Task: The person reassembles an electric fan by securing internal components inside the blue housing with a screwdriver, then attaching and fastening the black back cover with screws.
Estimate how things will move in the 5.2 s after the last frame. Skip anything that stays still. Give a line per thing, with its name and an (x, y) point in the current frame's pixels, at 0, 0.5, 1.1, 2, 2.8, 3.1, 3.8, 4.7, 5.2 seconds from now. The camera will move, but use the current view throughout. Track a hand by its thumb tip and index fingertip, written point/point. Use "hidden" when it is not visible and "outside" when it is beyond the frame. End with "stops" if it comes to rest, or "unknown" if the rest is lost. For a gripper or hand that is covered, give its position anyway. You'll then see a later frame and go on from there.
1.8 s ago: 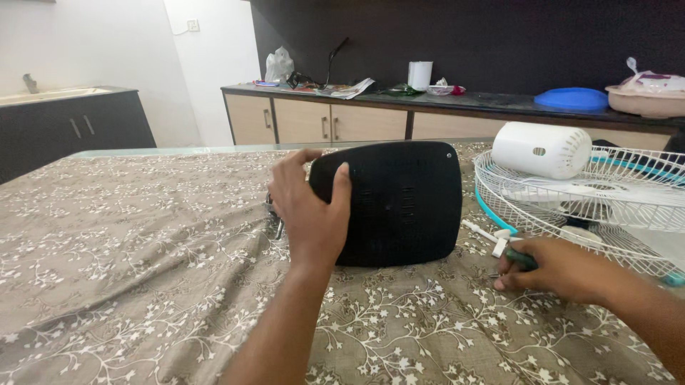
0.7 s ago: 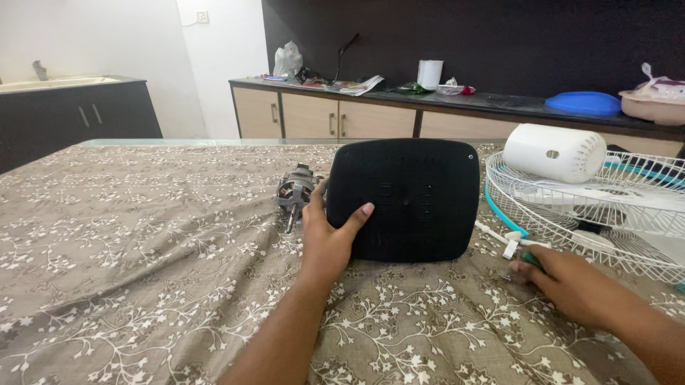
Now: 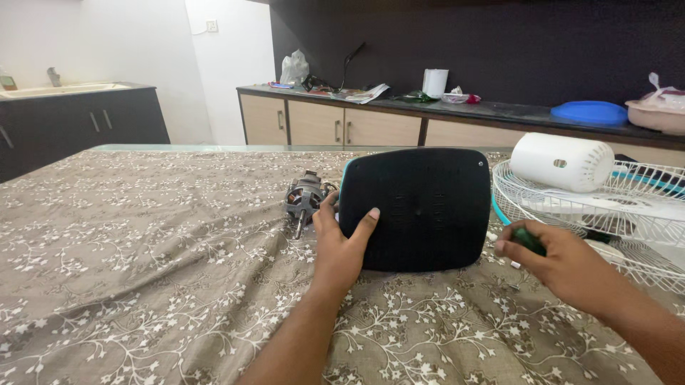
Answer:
green-handled screwdriver: (528, 241) (429, 172) (386, 161) (428, 160) (411, 245) (402, 279) (402, 286) stops
small silver screw: hidden (393, 177) (349, 170) hidden hidden (354, 169) (354, 169) hidden hidden
left hand: (374, 212)/(337, 192) (357, 194)/(329, 165) (343, 177)/(349, 162) (361, 177)/(351, 168) (361, 177)/(350, 169) (362, 182)/(358, 153) (361, 178)/(355, 160) (359, 174)/(357, 164) (361, 178)/(352, 169)
right hand: (495, 243)/(503, 251) (407, 179)/(397, 179) (356, 172)/(351, 171) (405, 159)/(396, 170) (385, 244)/(385, 248) (380, 280)/(381, 275) (378, 291)/(379, 288) (377, 295)/(380, 294) (376, 298)/(376, 294)

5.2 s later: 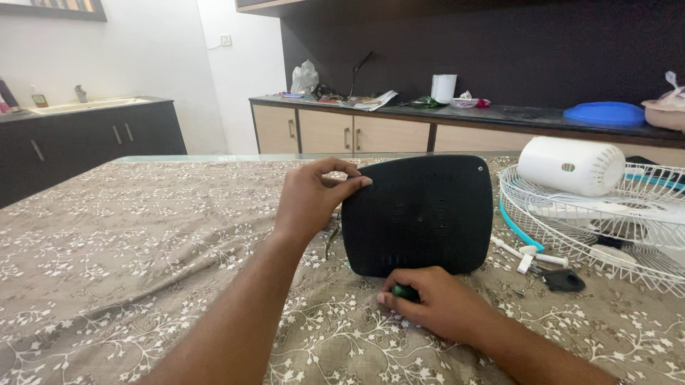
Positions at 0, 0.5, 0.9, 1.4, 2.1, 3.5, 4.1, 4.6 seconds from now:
green-handled screwdriver: (405, 292) (445, 256) (431, 215) (392, 177) (384, 187) hidden hidden (356, 179)
left hand: (365, 184)/(357, 177) (363, 187)/(352, 178) (360, 184)/(360, 174) (363, 188)/(356, 164) (358, 185)/(357, 174) stops
right hand: (383, 301)/(382, 297) (426, 247)/(421, 244) (423, 225)/(427, 216) (389, 187)/(387, 169) (375, 199)/(372, 173) (373, 199)/(353, 174) (365, 196)/(348, 178) (372, 190)/(343, 160)

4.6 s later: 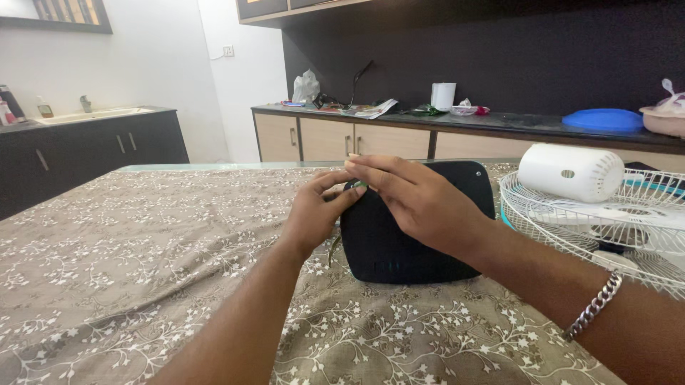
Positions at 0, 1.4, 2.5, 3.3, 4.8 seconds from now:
green-handled screwdriver: (361, 186) hidden hidden hidden (450, 203)
right hand: (376, 197)/(348, 168) (375, 203)/(360, 191) (381, 202)/(360, 186) (383, 205)/(355, 180) (451, 203)/(446, 190)

